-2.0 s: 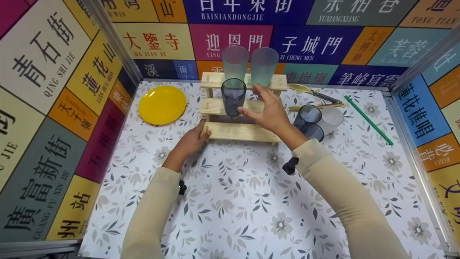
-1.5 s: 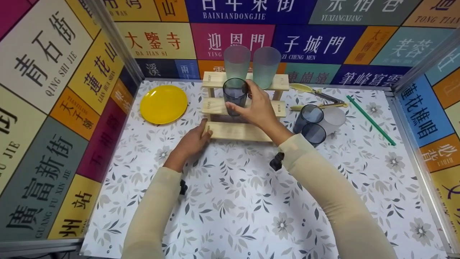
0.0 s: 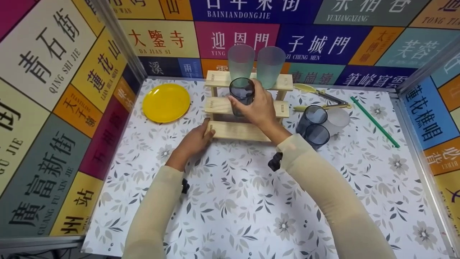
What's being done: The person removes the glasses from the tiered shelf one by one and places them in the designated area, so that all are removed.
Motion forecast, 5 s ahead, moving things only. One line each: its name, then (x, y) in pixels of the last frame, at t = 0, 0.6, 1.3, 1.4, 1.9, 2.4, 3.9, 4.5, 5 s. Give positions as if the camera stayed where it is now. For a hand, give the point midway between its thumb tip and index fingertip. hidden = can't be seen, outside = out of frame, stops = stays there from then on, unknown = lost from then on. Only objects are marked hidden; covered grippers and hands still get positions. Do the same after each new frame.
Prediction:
dark blue transparent glass: (241, 96) (253, 97) (273, 100) (278, 101) (294, 106) (308, 110) (347, 124) (355, 126) (350, 133)
right hand: (242, 86) (255, 88) (275, 92) (279, 93) (296, 97) (311, 101) (352, 114) (361, 117) (355, 125)

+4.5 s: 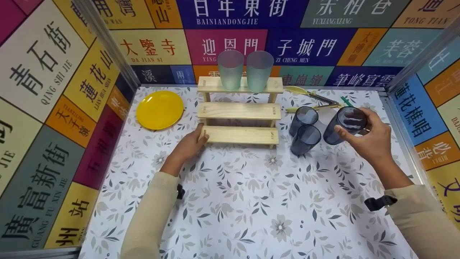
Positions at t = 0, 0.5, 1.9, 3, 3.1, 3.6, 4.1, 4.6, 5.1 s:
dark blue transparent glass: (344, 125) (343, 132) (332, 142) (328, 140) (328, 141) (328, 140) (322, 138) stops
right hand: (349, 116) (344, 124) (334, 137) (333, 134) (333, 135) (333, 134) (338, 128) (338, 112) (315, 96)

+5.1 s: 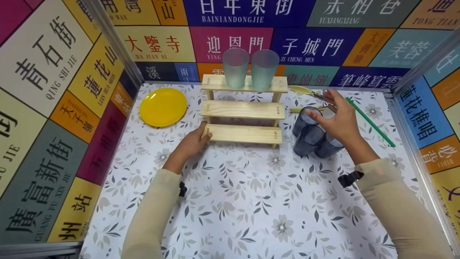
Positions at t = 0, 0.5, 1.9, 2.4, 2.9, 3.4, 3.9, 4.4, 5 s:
frosted teal glass: (264, 70) (264, 70) (264, 69) (264, 69) (264, 69) (267, 70) (274, 70) (280, 74) (292, 78)
right hand: (320, 96) (297, 86) (267, 60) (264, 59) (266, 57) (269, 59) (275, 59) (281, 64) (294, 68)

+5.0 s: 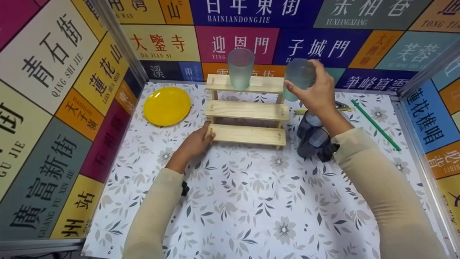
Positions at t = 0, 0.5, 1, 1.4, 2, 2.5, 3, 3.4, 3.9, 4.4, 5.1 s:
frosted teal glass: (298, 79) (309, 84) (318, 88) (327, 91) (338, 95) (347, 97) (360, 100) (369, 103) (373, 107) (369, 114) (364, 123)
right hand: (300, 69) (310, 74) (319, 78) (326, 81) (339, 84) (350, 86) (364, 88) (372, 91) (377, 96) (374, 103) (371, 112)

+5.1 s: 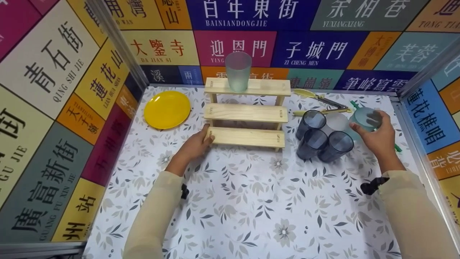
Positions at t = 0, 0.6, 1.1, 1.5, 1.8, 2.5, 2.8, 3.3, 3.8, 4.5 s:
right hand: (370, 113) (365, 118) (363, 118) (362, 118) (363, 118) (369, 107) (361, 99) (330, 85) (294, 76) (257, 69)

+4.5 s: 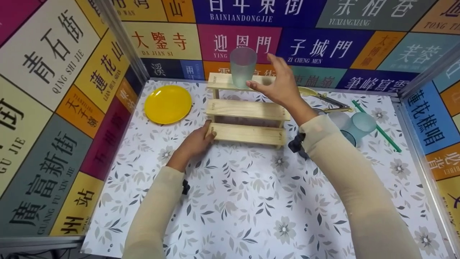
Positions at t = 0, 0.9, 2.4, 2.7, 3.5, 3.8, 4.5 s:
frosted pale green glass: (243, 68) (243, 67) (270, 70) (280, 72) (306, 82) (316, 86) (333, 96)
right hand: (262, 65) (247, 58) (272, 60) (282, 62) (309, 71) (317, 76) (335, 87)

